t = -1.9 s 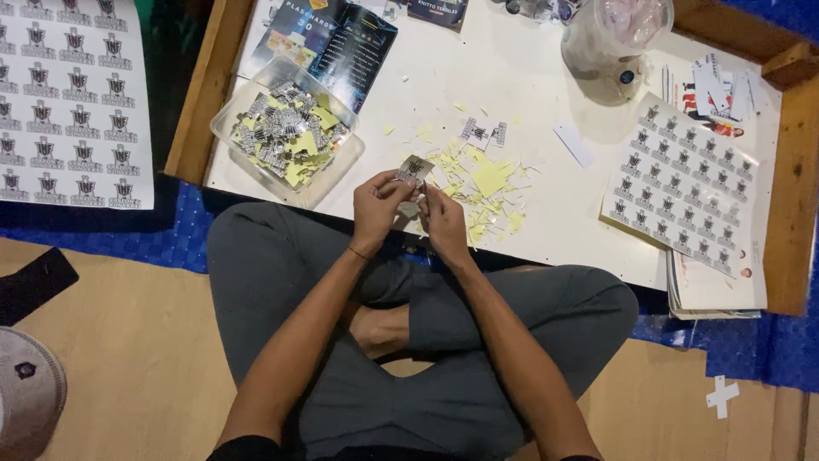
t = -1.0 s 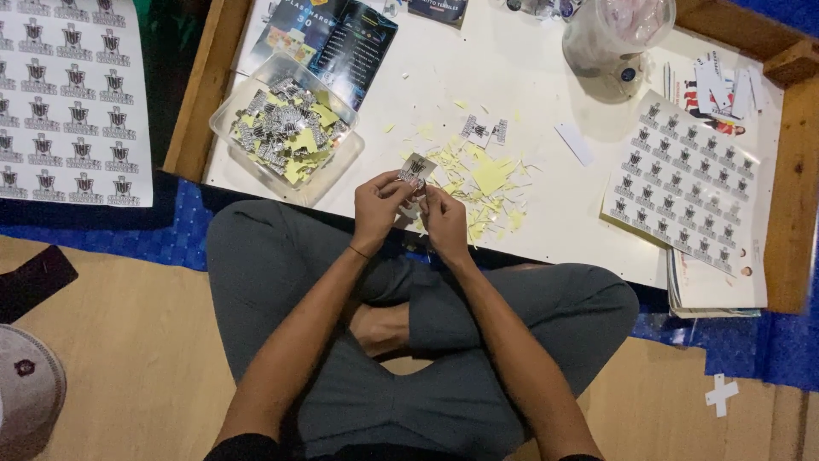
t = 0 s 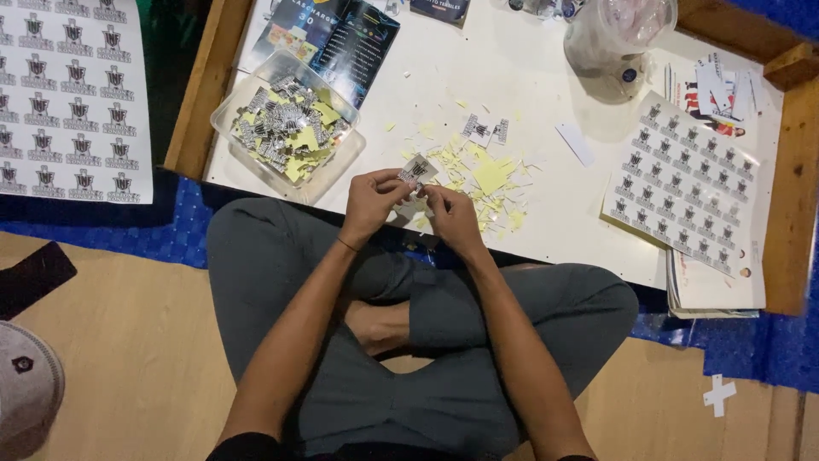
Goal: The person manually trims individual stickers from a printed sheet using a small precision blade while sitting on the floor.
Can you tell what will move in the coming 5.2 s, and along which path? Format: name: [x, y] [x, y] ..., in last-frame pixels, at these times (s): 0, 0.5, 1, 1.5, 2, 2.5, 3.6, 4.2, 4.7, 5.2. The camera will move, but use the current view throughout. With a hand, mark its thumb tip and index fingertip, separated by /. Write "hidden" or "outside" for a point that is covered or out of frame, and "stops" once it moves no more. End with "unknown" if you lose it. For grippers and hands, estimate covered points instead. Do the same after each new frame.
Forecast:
small dark cutting tool: [425, 196] [423, 196] [427, 193] [427, 196] [430, 197] [449, 193] [439, 201] [433, 207] [428, 204] [426, 204]
left hand: [413, 187]/[407, 174] [411, 186]/[406, 173] [407, 180]/[406, 186] [415, 185]/[414, 199] [415, 184]/[415, 199] [420, 187]/[419, 194] [416, 188]/[413, 178] [412, 186]/[406, 179] stops
right hand: [427, 187]/[423, 203] [427, 191]/[420, 197] [434, 187]/[422, 195] [431, 184]/[426, 209] [433, 183]/[425, 200] [430, 187]/[431, 188] [439, 175]/[432, 212] [430, 185]/[425, 213] stops

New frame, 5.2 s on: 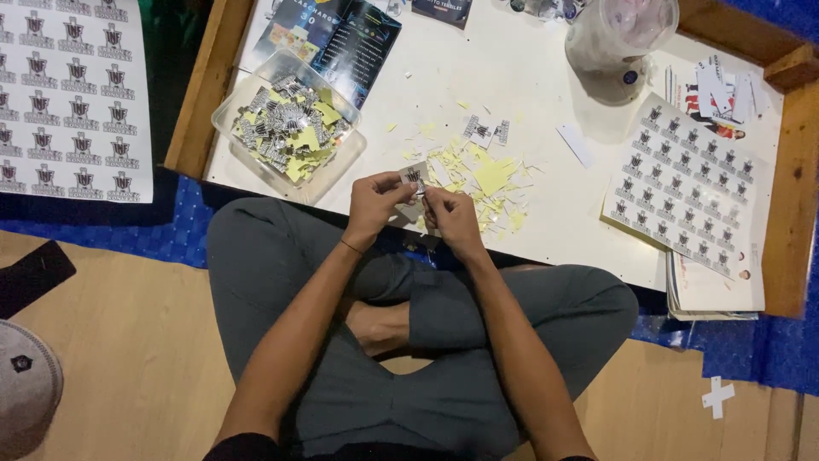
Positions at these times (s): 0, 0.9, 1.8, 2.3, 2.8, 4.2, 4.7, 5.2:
small dark cutting tool: [426, 205] [447, 187] [448, 187] [446, 195] [440, 193] [421, 203] stops
left hand: [414, 186]/[407, 183] [422, 193]/[418, 174] [414, 187]/[425, 178] [413, 177]/[410, 164] [412, 178]/[406, 165] stops
right hand: [429, 188]/[428, 215] [435, 188]/[433, 182] [436, 188]/[431, 185] [430, 191]/[432, 187] [426, 187]/[423, 181] stops

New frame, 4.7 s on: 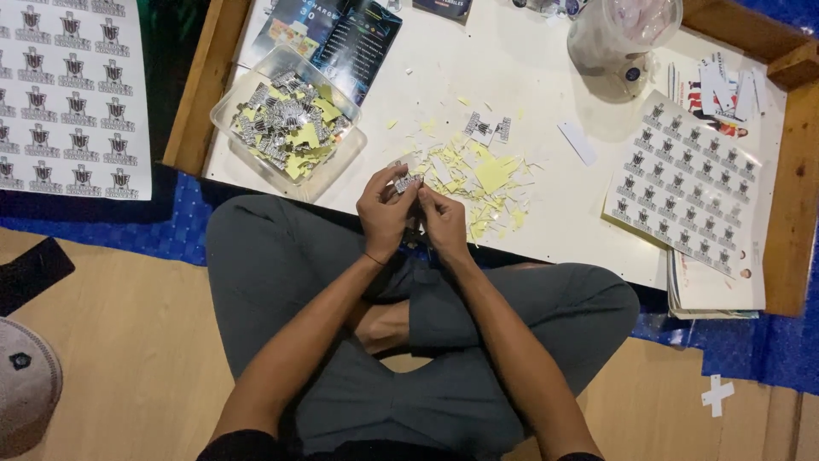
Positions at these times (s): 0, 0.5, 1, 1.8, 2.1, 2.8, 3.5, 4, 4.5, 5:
small black-and-white logo sticker: [407, 182] [407, 182] [417, 176] [418, 179] [418, 181] [419, 181] [420, 188] stops
right hand: [421, 193]/[417, 181] [424, 192]/[418, 181] [430, 187]/[417, 180] [425, 187]/[413, 200] [425, 187]/[414, 199] [425, 188]/[417, 205] stops

